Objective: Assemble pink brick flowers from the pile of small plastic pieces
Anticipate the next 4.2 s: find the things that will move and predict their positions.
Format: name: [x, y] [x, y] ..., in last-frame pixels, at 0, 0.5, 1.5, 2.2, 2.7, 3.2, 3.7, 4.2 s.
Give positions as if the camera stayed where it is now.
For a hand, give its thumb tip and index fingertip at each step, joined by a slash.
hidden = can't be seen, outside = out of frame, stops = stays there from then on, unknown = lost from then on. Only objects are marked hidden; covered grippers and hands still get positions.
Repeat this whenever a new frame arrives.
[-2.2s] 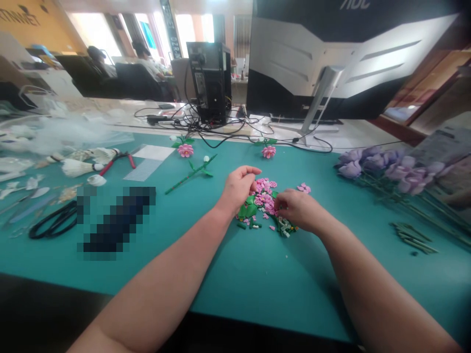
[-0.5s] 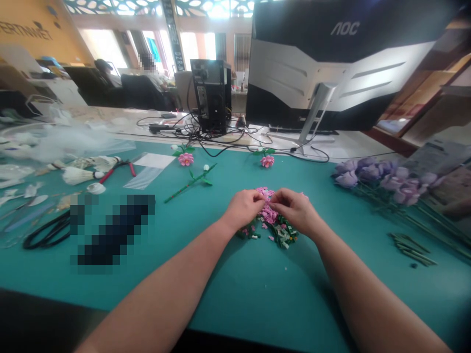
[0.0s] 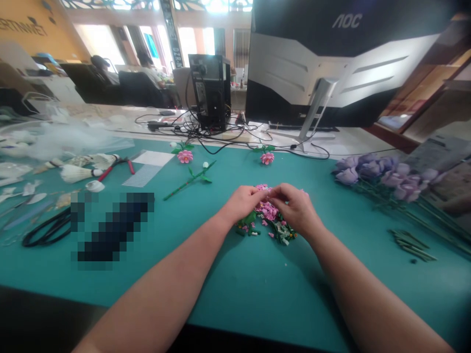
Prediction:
left hand: [270, 190]/[263, 206] [264, 188]/[262, 193] [262, 186]/[259, 190] [262, 185]/[259, 190] [261, 185]/[259, 190] [264, 187]/[262, 192] [269, 190]/[267, 191] [271, 192]/[269, 190]
right hand: [270, 199]/[271, 200] [272, 202]/[270, 203] [262, 222]/[260, 225] [258, 222]/[262, 224] [265, 215]/[259, 214] [270, 193]/[271, 193] stops

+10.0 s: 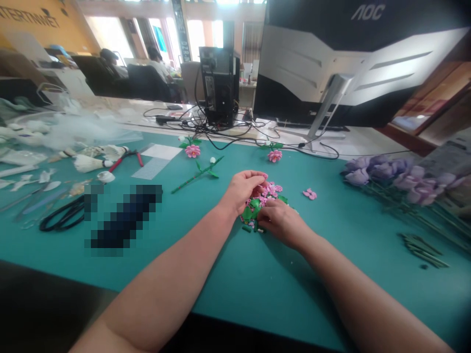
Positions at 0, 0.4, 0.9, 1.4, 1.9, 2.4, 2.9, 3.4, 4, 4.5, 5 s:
small pink brick flower assembly: [263, 179] [266, 179] [267, 182] [267, 184] [272, 187] [275, 187] [277, 187] [278, 187] [278, 188] [275, 188] [274, 185]
left hand: [264, 178]/[266, 178] [268, 180]/[267, 179] [269, 180]/[268, 179] [269, 183]/[270, 182] [271, 182]/[270, 183] [275, 187]/[273, 186] [279, 188]/[276, 188] [278, 189]/[278, 189] [278, 192]/[277, 193] [277, 191]/[275, 192] [276, 190]/[274, 190]
right hand: [261, 220]/[260, 223] [262, 219]/[263, 223] [264, 219]/[265, 221] [272, 203]/[265, 205] [280, 189]/[279, 189] [277, 191]/[279, 191] [277, 189]/[284, 190] [278, 189]/[283, 189] [278, 191]/[283, 192] [275, 192]/[278, 192] [278, 187]/[276, 189]

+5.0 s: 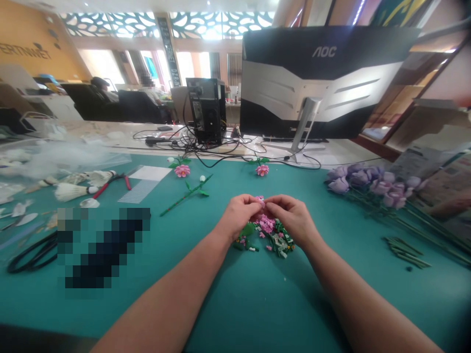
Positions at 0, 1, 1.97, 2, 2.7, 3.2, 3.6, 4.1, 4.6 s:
small pink brick flower assembly: [261, 202] [268, 202] [252, 199] [252, 199] [250, 197] [249, 197] [251, 197] [252, 197] [254, 200]
left hand: [264, 206]/[262, 207] [270, 203]/[267, 202] [252, 196]/[251, 195] [252, 196]/[251, 194] [252, 196]/[251, 193] [252, 197]/[251, 194] [253, 198]/[251, 195] stops
right hand: [265, 204]/[264, 205] [273, 203]/[268, 202] [272, 210]/[267, 210] [271, 212]/[266, 213] [256, 249]/[248, 249] [263, 237]/[260, 242] [249, 239]/[251, 243] stops

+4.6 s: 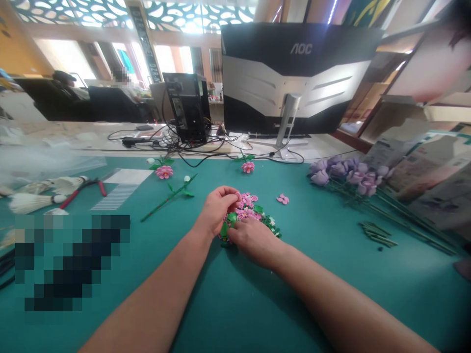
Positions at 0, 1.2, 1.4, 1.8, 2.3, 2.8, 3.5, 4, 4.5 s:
small pink brick flower assembly: [238, 198] [241, 199] [244, 199] [245, 200] [246, 200] [248, 202] stops
left hand: [240, 197]/[237, 194] [242, 199]/[243, 193] [243, 199]/[244, 194] [244, 200]/[243, 197] [250, 202]/[249, 196] [250, 201]/[250, 198] [250, 203]/[250, 200] stops
right hand: [236, 236]/[237, 242] [251, 206]/[250, 209] [251, 202]/[253, 203] [249, 204]/[250, 202] [248, 206]/[246, 204] [247, 202]/[252, 201] [247, 202]/[254, 203] stops

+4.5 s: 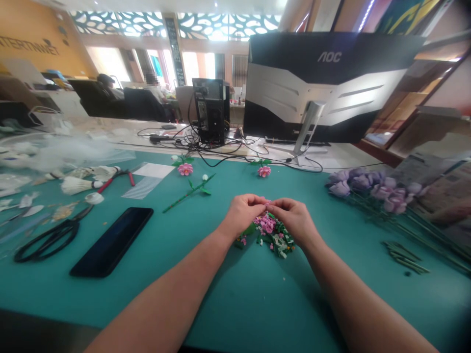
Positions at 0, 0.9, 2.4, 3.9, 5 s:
small pink brick flower assembly: [267, 204] [266, 204] [260, 204] [256, 200] [255, 199]
left hand: [268, 207]/[269, 205] [267, 208]/[269, 204] [260, 197]/[259, 198] [259, 194]/[256, 196] [259, 194]/[255, 194]
right hand: [267, 206]/[268, 208] [265, 206]/[267, 210] [264, 220]/[258, 220] [261, 228]/[259, 232] [258, 222]/[252, 222]

